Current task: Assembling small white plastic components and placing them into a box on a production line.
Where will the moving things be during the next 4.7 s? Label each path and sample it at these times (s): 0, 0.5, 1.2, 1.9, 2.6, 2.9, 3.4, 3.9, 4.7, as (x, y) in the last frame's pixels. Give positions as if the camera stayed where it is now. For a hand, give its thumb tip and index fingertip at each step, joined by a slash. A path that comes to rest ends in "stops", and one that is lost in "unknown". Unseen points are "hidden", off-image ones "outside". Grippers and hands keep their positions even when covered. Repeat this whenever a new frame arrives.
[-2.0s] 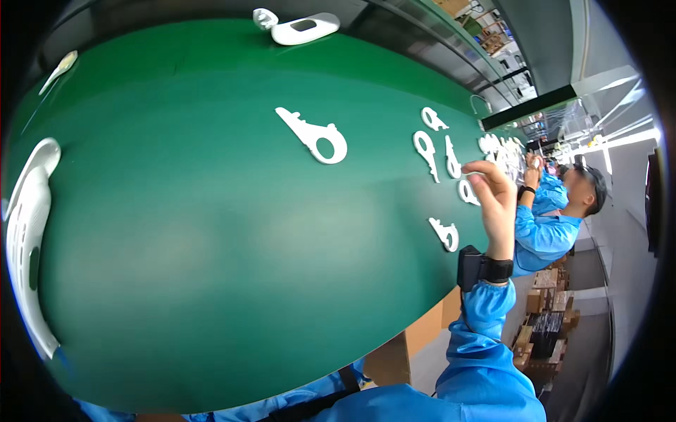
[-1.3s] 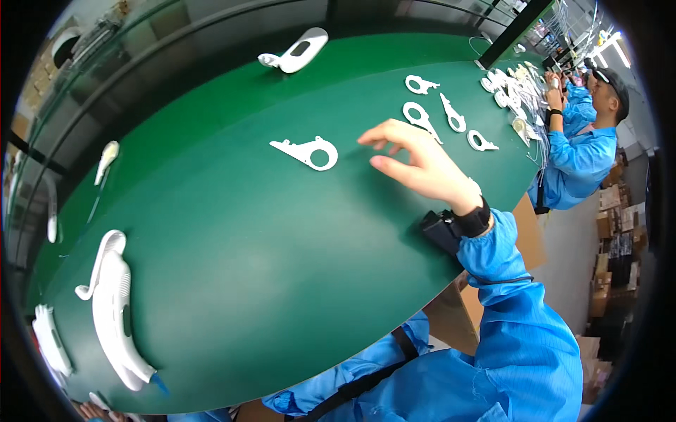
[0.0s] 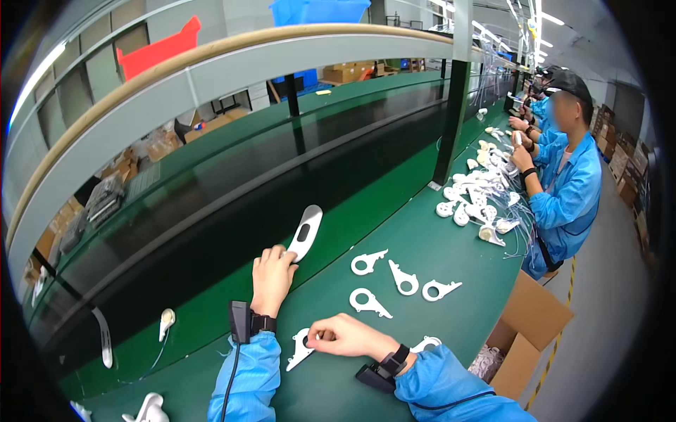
white ring-shaped plastic insert: (300, 349) (318, 346) (229, 373) (228, 379) (226, 379) (227, 380) (230, 381) (234, 383) hidden
long curved white plastic shell: (304, 234) (214, 357) (214, 389) (216, 387) (215, 387) (216, 386) (225, 386) (229, 387) (276, 232)
left hand: (293, 269)/(293, 253) (169, 366)/(178, 366) (192, 398)/(186, 392) (227, 393)/(219, 394) (227, 394)/(220, 396) (228, 394)/(220, 398) (228, 391)/(211, 379) (231, 392)/(220, 380) (238, 397)/(228, 391)
right hand: (312, 344)/(314, 341) (318, 335)/(312, 328) (233, 374)/(245, 368) (235, 380)/(233, 370) (236, 382)/(222, 370) (236, 381)/(222, 370) (239, 383)/(222, 371) (229, 381)/(233, 371) (262, 263)/(255, 256)

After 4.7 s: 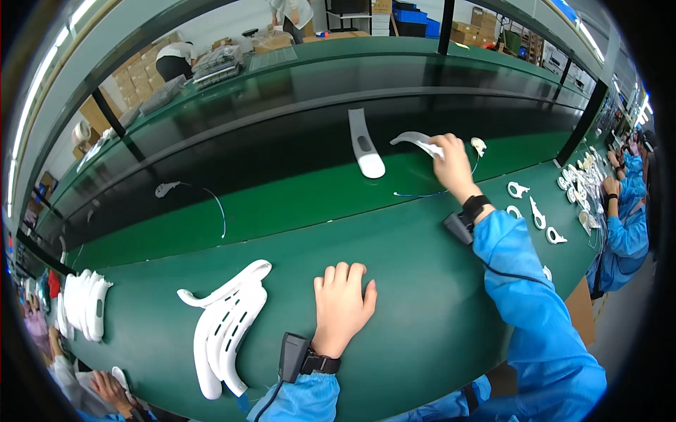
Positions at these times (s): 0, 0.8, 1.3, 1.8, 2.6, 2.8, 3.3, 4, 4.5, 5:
white ring-shaped plastic insert: (514, 212) (514, 212) (514, 212) (513, 222) (364, 267) (370, 263) (373, 268) (372, 267) hidden hidden
long curved white plastic shell: (419, 141) (550, 136) stops
long curved white plastic shell: (364, 145) (399, 144) (440, 283) (374, 278) (361, 274) (369, 271) (372, 273) (374, 275) (363, 181) (360, 180)
left hand: (367, 284)/(360, 274) (357, 280)/(353, 269) (386, 279)/(381, 272) (349, 272)/(344, 266) (359, 279)/(353, 276) (360, 279)/(351, 283) (361, 287)/(353, 289) (360, 277)/(351, 264) (361, 297)/(357, 292) (379, 296)/(376, 295)
right hand: (430, 155)/(426, 147) (403, 155)/(396, 142) (440, 271)/(431, 254) (507, 228)/(505, 215) (366, 254)/(373, 249) (373, 266)/(373, 250) (378, 276)/(372, 258) (364, 263)/(372, 254) (396, 183)/(396, 189) (409, 181)/(405, 172)

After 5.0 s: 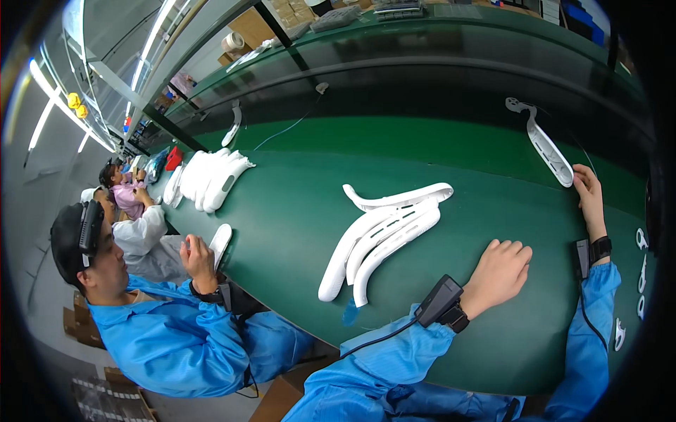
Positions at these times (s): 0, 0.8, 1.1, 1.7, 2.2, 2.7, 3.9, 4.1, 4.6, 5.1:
white ring-shaped plastic insert: (619, 334) (619, 334) (619, 334) (599, 307) (538, 248) (542, 248) (547, 165) (502, 130) (401, 110) (474, 99)
long curved white plastic shell: (548, 151) (600, 162) (627, 162) stops
long curved white plastic shell: hidden hidden hidden hidden (360, 114) (360, 114) (360, 114) (360, 114) (368, 112) (447, 111)
left hand: (524, 265)/(522, 262) (509, 263)/(508, 262) (502, 259)/(500, 259) (509, 263)/(509, 258) (511, 236)/(508, 235) (525, 261)/(523, 256) (510, 232)/(499, 205) (503, 231)/(494, 205) (487, 214)/(483, 201) (499, 217)/(501, 213)
right hand: (577, 176)/(575, 166) (579, 181)/(586, 162) (620, 262)/(621, 242) (592, 311)/(595, 302) (538, 250)/(542, 251) (535, 254)/(536, 251) (559, 161)/(555, 153) (515, 127)/(509, 125) (409, 139)/(405, 118) (497, 123)/(494, 113)

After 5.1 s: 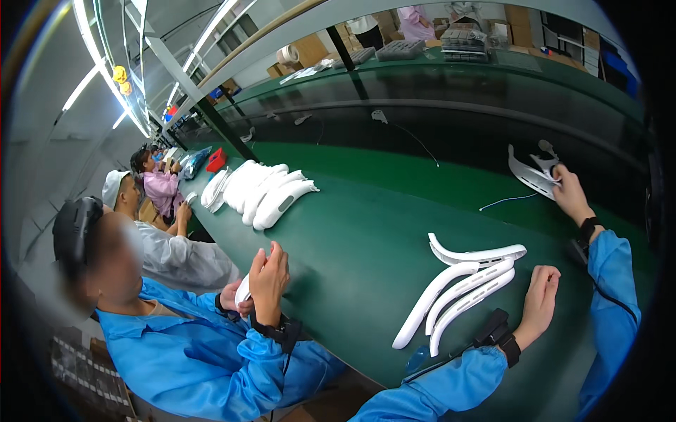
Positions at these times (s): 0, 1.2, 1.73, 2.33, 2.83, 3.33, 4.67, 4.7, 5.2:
white ring-shaped plastic insert: (545, 164) (569, 300) (567, 299) (567, 303) (562, 297) (562, 299) hidden hidden hidden
long curved white plastic shell: (530, 176) (588, 300) (588, 298) (590, 303) (585, 304) (586, 303) (625, 227) (626, 222) (631, 220)
left hand: (555, 279)/(557, 275) (550, 308)/(554, 296) (551, 305)/(547, 302) (551, 316)/(553, 308) (549, 304)/(553, 279) (548, 304)/(555, 284) (546, 300)/(545, 281) stops
right hand: (558, 188)/(557, 178) (575, 297)/(567, 294) (569, 305)/(571, 295) (564, 314)/(578, 289) (562, 309)/(571, 288) (561, 301)/(567, 294) (608, 231)/(607, 230) (608, 231)/(608, 227) (603, 237)/(603, 230)

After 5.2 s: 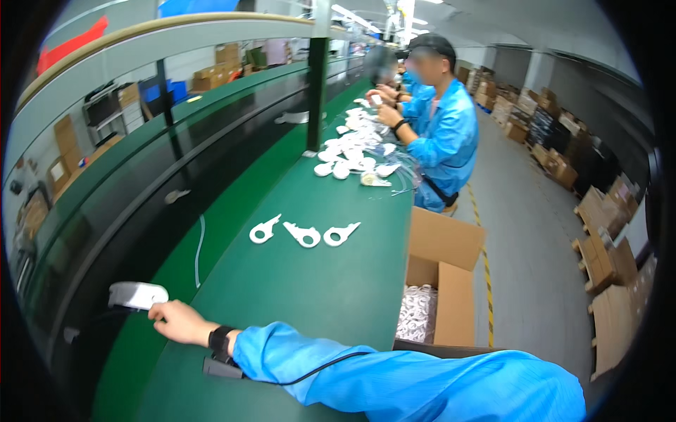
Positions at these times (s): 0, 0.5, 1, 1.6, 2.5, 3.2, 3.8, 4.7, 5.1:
white ring-shaped plastic insert: (302, 234) (302, 234) (306, 218) (287, 232) (210, 389) (210, 404) stops
long curved white plastic shell: (138, 295) (123, 322) stops
left hand: outside (199, 418)/(193, 417) (205, 410)/(204, 415) (204, 409)/(204, 414) (214, 412)/(195, 402) (216, 408)/(211, 413) (221, 409)/(216, 417) stops
right hand: (160, 323)/(155, 316) (239, 296)/(237, 294) (297, 234)/(292, 217) (286, 226)/(273, 214) (217, 384)/(208, 379) (213, 394)/(207, 390) stops

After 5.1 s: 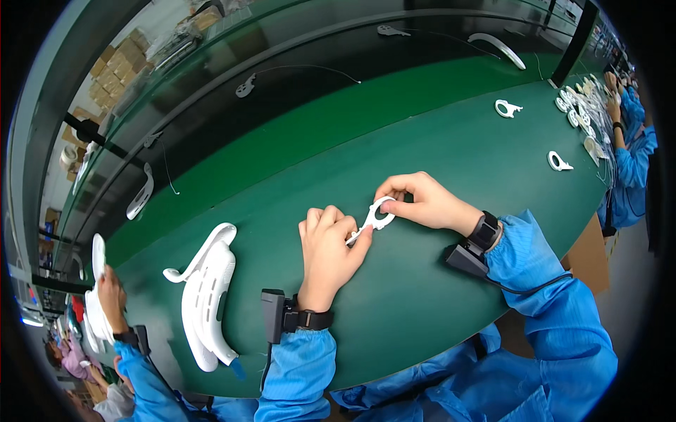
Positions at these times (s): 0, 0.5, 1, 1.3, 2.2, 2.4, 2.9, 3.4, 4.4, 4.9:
white ring-shaped plastic insert: (374, 217) (372, 220) (374, 218) (374, 218) (374, 218) (373, 218) (373, 219) (373, 218) (374, 218) (380, 178)

